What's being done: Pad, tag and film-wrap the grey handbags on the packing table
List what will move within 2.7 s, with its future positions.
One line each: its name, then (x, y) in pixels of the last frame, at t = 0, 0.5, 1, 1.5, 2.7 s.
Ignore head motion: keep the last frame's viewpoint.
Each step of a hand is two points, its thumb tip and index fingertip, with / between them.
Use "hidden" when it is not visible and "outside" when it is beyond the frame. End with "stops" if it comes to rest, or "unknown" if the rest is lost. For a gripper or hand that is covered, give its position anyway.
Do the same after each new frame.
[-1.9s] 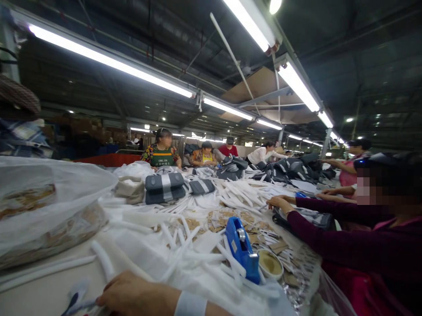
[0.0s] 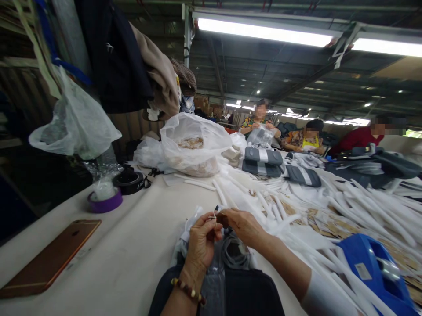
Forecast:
small hang tag with string: (222, 219) (225, 214) (221, 223) (221, 226) (226, 232)
left hand: (218, 221)/(216, 214) (221, 217)/(220, 219) (222, 216)/(220, 219) (222, 220)/(221, 220) (222, 243)/(229, 238)
right hand: (226, 219)/(218, 220) (231, 219)/(224, 213) (218, 230)/(217, 230) (220, 225)/(225, 231) (229, 230)/(227, 219)

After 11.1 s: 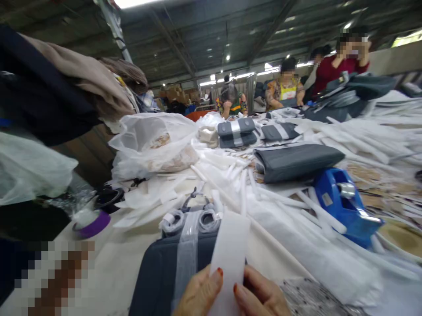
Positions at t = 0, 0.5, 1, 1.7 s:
grey handbag with wrapped handles: (181, 268) (208, 261) (208, 264) hidden
white foam padding strip: (229, 259) (287, 263) (284, 270) (259, 266)
left hand: (221, 268)/(244, 285) (214, 261)/(244, 243) (219, 264)/(237, 253) unknown

